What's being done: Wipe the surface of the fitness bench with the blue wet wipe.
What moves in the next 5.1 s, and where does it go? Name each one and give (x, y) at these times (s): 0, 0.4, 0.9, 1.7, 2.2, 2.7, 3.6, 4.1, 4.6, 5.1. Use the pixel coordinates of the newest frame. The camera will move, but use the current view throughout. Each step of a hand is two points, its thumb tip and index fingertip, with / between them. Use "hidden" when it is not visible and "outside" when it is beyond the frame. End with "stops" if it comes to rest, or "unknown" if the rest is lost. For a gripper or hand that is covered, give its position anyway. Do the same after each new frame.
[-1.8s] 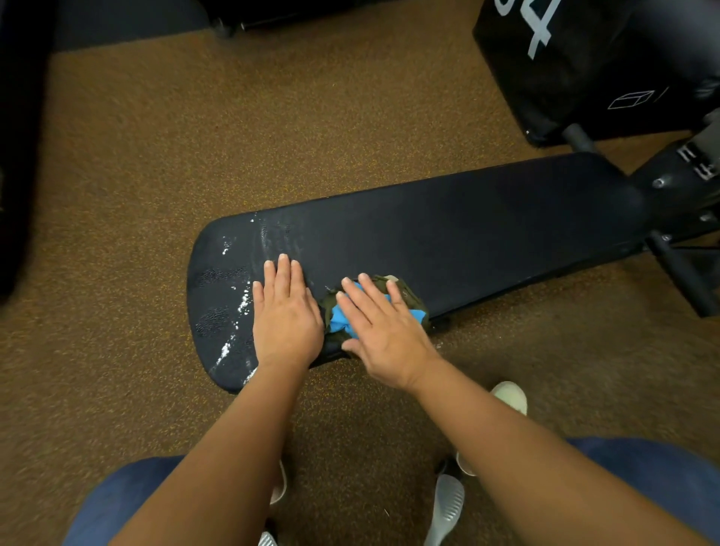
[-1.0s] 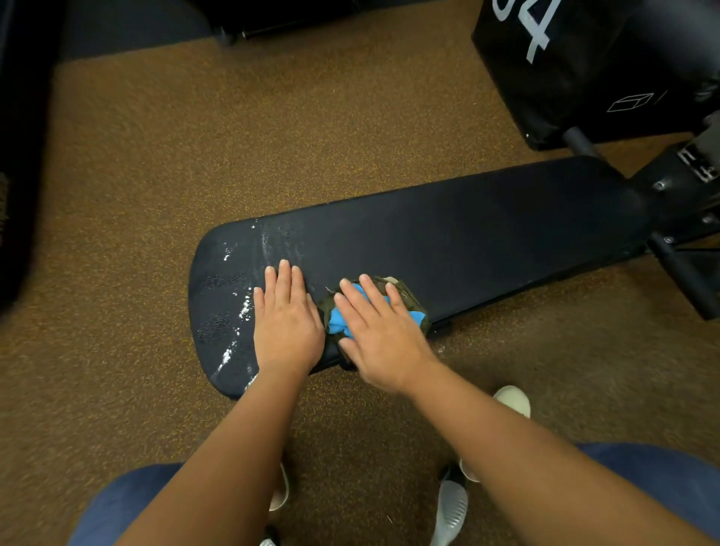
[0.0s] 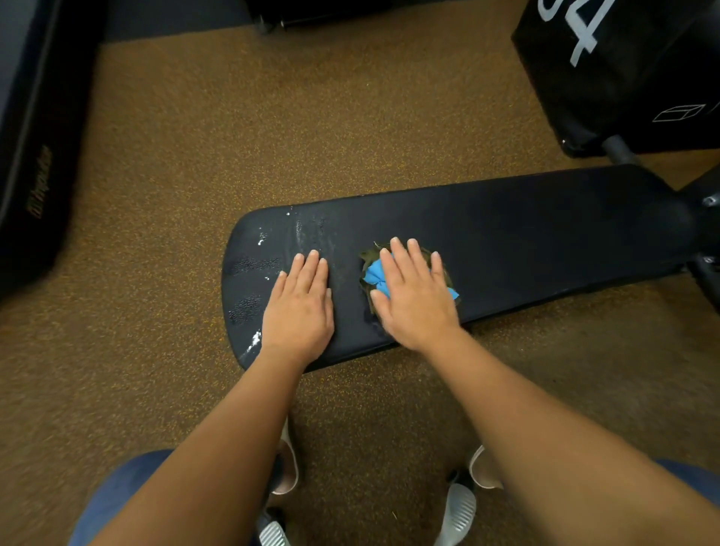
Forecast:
blue, olive and dark folded wipe cloth: (407, 285) (391, 289) (366, 286) (374, 277) (349, 281) (355, 255) (335, 238) (340, 236) (344, 226) (320, 227)
left hand: (329, 289)/(319, 260) (320, 291)/(309, 264) (309, 292)/(297, 264) (301, 285)/(289, 257) (296, 287)/(285, 258) (291, 274)/(279, 245) (290, 267)/(278, 240) (287, 259)/(277, 233) (285, 255)/(272, 227) (280, 250)/(266, 226)
right hand: (377, 290)/(390, 251) (361, 295)/(371, 253) (331, 295)/(345, 256) (339, 283)/(352, 244) (323, 297)/(320, 264) (331, 258)/(329, 223) (305, 248)/(304, 219) (322, 243)/(313, 211) (316, 225)/(317, 196) (288, 231)/(288, 200)

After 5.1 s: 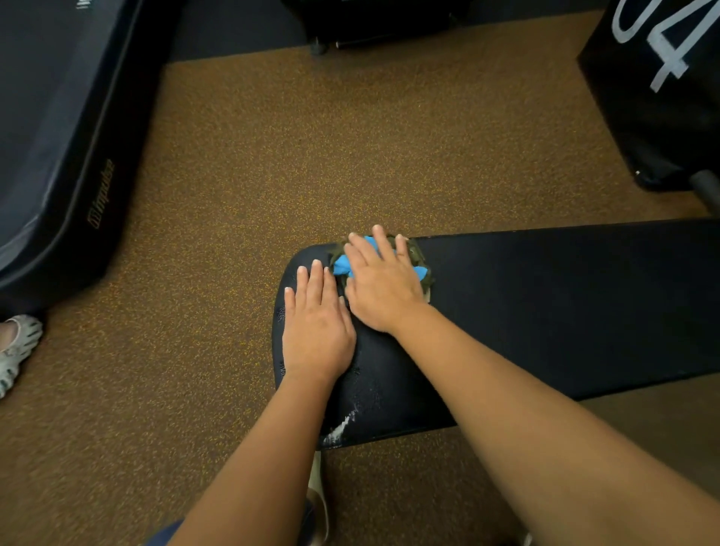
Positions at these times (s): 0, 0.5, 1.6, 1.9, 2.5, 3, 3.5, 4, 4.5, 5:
blue, olive and dark folded wipe cloth: (381, 271) (383, 273) (391, 289) (385, 275) (384, 267) (384, 262) (354, 272) (361, 271) (364, 269) (351, 286)
left hand: (337, 295)/(323, 267) (339, 297)/(322, 270) (338, 298)/(322, 272) (334, 301)/(317, 275) (329, 304)/(310, 278) (327, 300)/(304, 275) (321, 302)/(302, 282) (319, 305)/(298, 281) (316, 312)/(295, 286) (313, 315)/(299, 296)
right hand: (347, 274)/(348, 238) (360, 280)/(347, 248) (364, 303)/(361, 269) (348, 280)/(353, 244) (357, 268)/(355, 243) (349, 255)/(358, 229) (323, 279)/(317, 251) (335, 277)/(320, 253) (332, 271)/(328, 245) (318, 291)/(312, 258)

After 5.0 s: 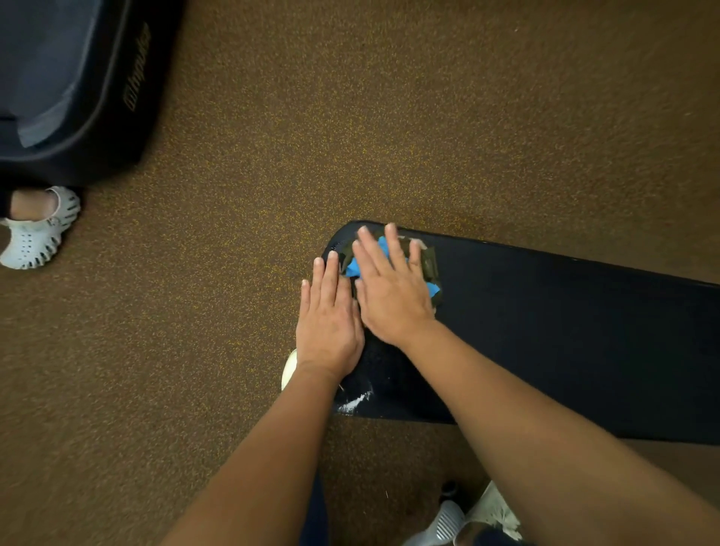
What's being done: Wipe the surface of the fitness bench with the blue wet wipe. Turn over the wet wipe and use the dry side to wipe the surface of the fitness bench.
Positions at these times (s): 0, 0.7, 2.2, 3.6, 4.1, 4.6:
blue, olive and dark folded wipe cloth: (393, 276) (417, 281) (398, 267) (360, 258) (359, 256) (348, 266)
left hand: (351, 297)/(339, 269) (350, 301)/(337, 265) (356, 290)/(339, 261) (393, 267)/(384, 226) (379, 262)/(364, 222) (378, 266)/(341, 235)
right hand: (360, 274)/(360, 236) (386, 275)/(397, 235) (397, 247)/(389, 230) (418, 268)/(425, 238) (416, 274)/(429, 238) (416, 273)/(433, 236)

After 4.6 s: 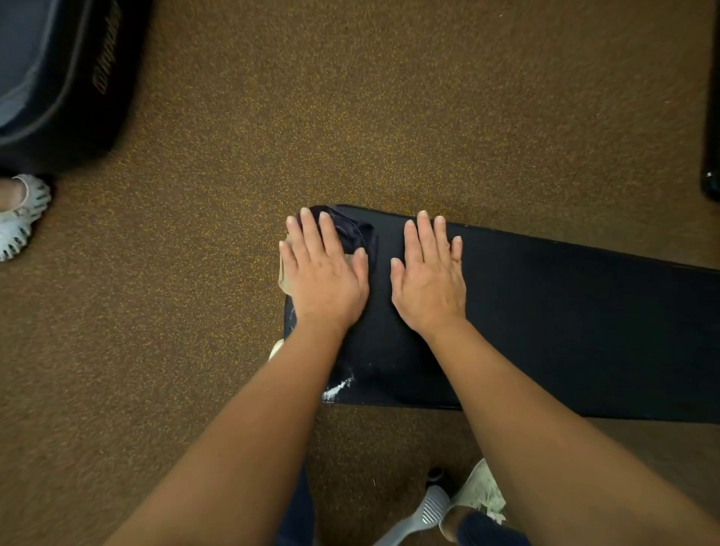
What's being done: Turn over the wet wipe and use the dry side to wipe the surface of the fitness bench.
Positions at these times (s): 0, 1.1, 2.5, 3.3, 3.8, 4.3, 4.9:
blue, olive and dark folded wipe cloth: (327, 251) (344, 239) (329, 266) (314, 267) (329, 282) (343, 229) (330, 242)
left hand: (359, 251)/(321, 220) (369, 246)/(359, 204) (355, 262)/(311, 237) (340, 258)/(292, 240) (358, 280)/(315, 252) (362, 223)/(333, 194) (351, 233)/(310, 210)

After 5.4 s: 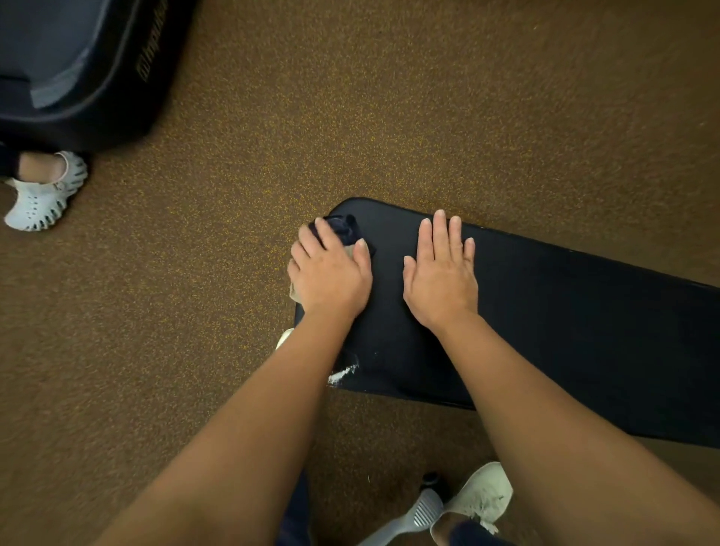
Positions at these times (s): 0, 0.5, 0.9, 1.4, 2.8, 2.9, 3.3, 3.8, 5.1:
blue, olive and dark folded wipe cloth: (327, 257) (330, 288) (345, 301) (343, 304) (329, 299) (331, 306) (330, 297) (330, 316) (364, 319)
left hand: (359, 244)/(316, 223) (362, 290)/(326, 258) (378, 304)/(346, 264) (370, 316)/(345, 273) (351, 299)/(310, 270) (354, 302)/(309, 279) (352, 295)/(309, 269) (356, 312)/(310, 287) (395, 337)/(374, 291)
right hand: (412, 255)/(432, 218) (408, 262)/(427, 225) (408, 276)/(426, 239) stops

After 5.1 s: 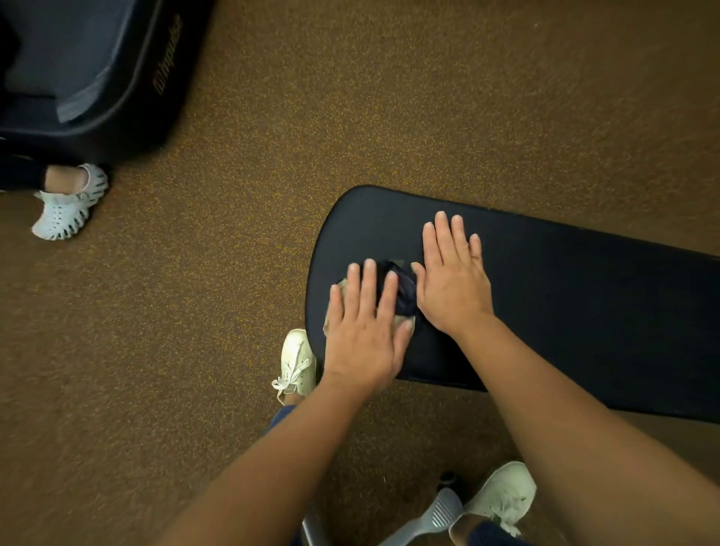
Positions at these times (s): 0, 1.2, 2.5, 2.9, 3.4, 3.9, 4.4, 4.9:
blue, olive and dark folded wipe cloth: (374, 302) (386, 307) (434, 253) (426, 252) (436, 260) (466, 253) (461, 293) (410, 333)
left hand: (405, 319)/(382, 274) (349, 271)/(337, 237) (324, 268)/(307, 241) (332, 270)/(317, 240) stops
right hand: (417, 262)/(434, 222) (365, 279)/(366, 259) (408, 254)/(443, 220) (400, 257)/(435, 221) (418, 264)/(445, 226) (452, 256)/(486, 224) (438, 295)/(476, 261) (388, 348)/(413, 307)

